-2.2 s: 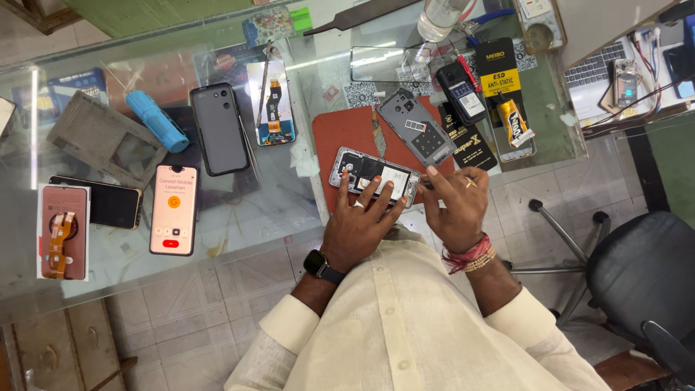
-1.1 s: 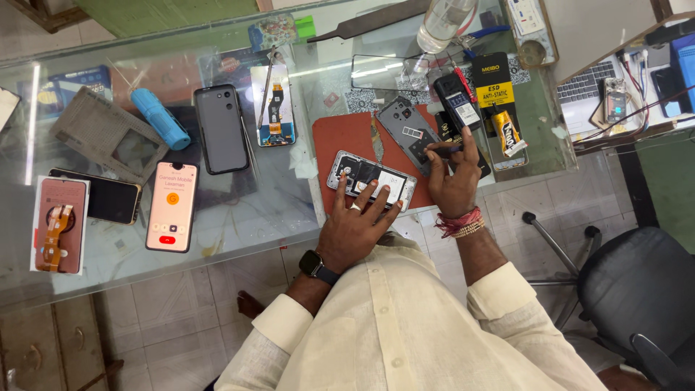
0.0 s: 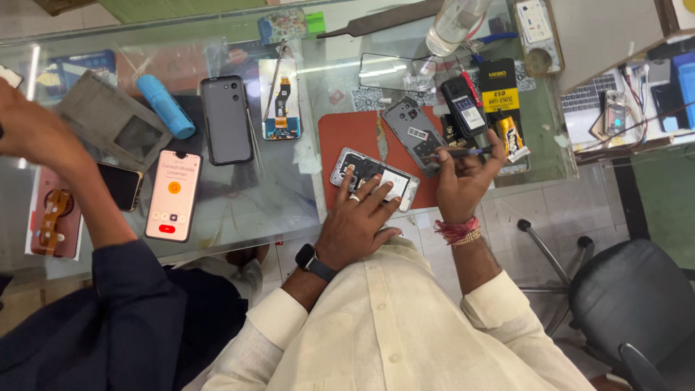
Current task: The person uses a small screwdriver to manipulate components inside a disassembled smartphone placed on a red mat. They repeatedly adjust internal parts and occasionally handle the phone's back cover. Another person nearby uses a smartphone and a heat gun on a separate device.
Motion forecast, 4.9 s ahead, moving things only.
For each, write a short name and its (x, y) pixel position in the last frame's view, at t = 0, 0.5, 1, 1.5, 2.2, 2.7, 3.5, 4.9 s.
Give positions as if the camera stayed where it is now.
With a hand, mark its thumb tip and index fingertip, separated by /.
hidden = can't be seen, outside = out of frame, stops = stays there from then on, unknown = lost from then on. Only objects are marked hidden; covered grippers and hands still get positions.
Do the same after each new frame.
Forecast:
small dark precision screwdriver: (464, 153) (466, 153) (463, 152) (459, 154) (427, 170) (428, 170) (463, 162) (454, 167)
left hand: (396, 229)/(396, 200) (413, 171)/(415, 157) (416, 167)/(416, 164) (408, 163)/(409, 164) (412, 163)/(408, 165) (406, 166)/(410, 166) (416, 169)/(413, 169) (417, 170)/(412, 169)
right hand: (444, 152)/(491, 130) (449, 153)/(494, 130) (448, 152)/(489, 129) (443, 154)/(485, 129) (420, 170)/(419, 163) (421, 173)/(425, 164) (450, 167)/(478, 147) (441, 171)/(476, 152)

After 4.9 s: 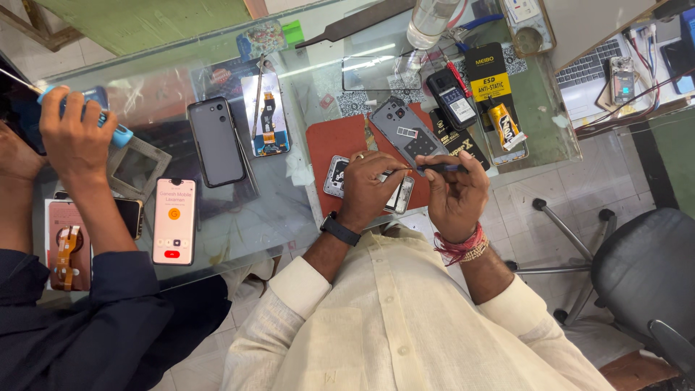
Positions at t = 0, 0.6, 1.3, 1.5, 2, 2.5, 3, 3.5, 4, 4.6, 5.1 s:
small dark precision screwdriver: (442, 167) (449, 165) (426, 178) (423, 180) (423, 180) (428, 179) (426, 176) (426, 179) (498, 163) (456, 175) (449, 173)
right hand: (430, 172)/(461, 151) (438, 169)/(472, 150) (412, 175)/(413, 171) (416, 180)/(416, 171) (419, 182)/(420, 173) (419, 174)/(422, 171) (415, 173)/(419, 171) (415, 174)/(419, 172) (489, 158)/(479, 167) (444, 178)/(483, 152) (438, 177)/(475, 148)

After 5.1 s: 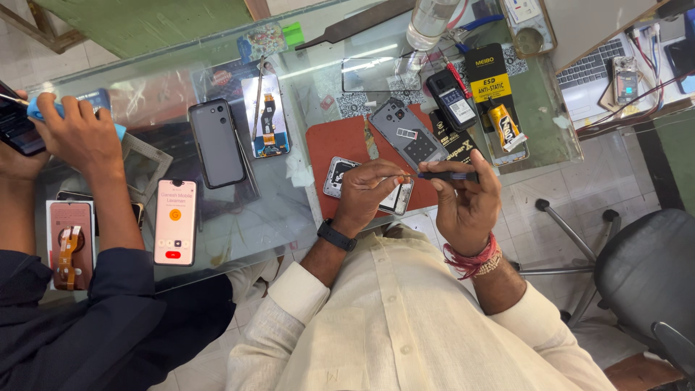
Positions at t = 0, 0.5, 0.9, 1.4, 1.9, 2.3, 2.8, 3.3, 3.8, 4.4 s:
small dark precision screwdriver: (447, 175) (447, 174) (449, 173) (449, 170) (449, 170) (456, 171) (441, 173) (439, 171) (437, 174) (429, 179)
left hand: (399, 180)/(403, 175) (401, 182)/(406, 177) (402, 182)/(408, 174) (404, 181)/(407, 175) (404, 181)/(407, 175) (404, 180)/(406, 169) (394, 221)/(395, 194) stops
right hand: (437, 179)/(474, 150) (437, 177)/(472, 147) (439, 175)/(477, 146) (441, 174)/(478, 144) (439, 174)/(476, 142) (446, 175)/(486, 145) (436, 176)/(463, 150) (434, 172)/(459, 147) (433, 174)/(457, 149) (423, 179)/(444, 154)

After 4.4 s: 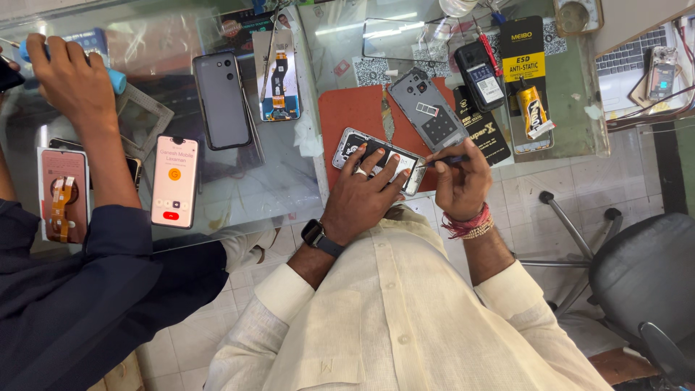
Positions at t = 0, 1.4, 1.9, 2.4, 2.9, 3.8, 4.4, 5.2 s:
small dark precision screwdriver: (447, 161) (432, 163) (428, 164) (428, 163) (430, 162) (431, 160) (430, 164) (425, 168)
right hand: (440, 160)/(468, 135) (419, 165)/(431, 139) (418, 165)/(425, 146) (428, 158)/(426, 136) (421, 166)/(429, 138) (428, 162)/(432, 137) (429, 163)/(431, 139) (417, 166)/(432, 148)

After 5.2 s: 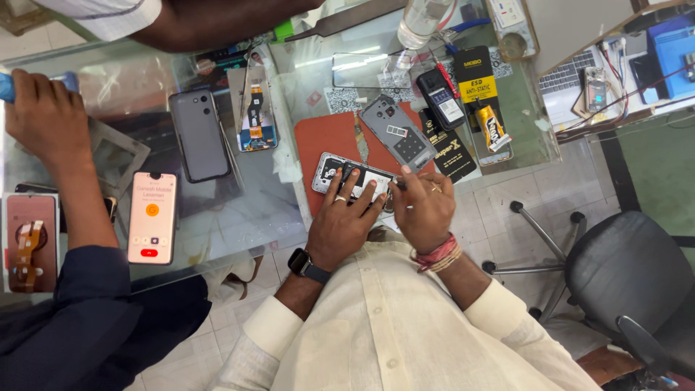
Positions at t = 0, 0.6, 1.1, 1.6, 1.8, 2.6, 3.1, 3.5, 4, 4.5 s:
small dark precision screwdriver: (401, 185) (430, 163) (426, 160) (431, 182) (426, 190) (424, 192) (423, 192) (424, 192) (424, 192) (418, 197)
left hand: (372, 211)/(382, 196) (372, 210)/(382, 196) (373, 211)/(381, 197) (375, 220)/(380, 211) (374, 227)/(379, 216) (375, 228)/(382, 216) (377, 228)/(385, 215) stops
right hand: (393, 183)/(405, 165) (415, 164)/(451, 142) (413, 162)/(447, 138) (420, 183)/(460, 151) (412, 193)/(449, 159) (412, 194)/(446, 160) (410, 194)/(444, 161) (411, 195)/(444, 161) (410, 196)/(444, 162) (405, 202)/(430, 173)

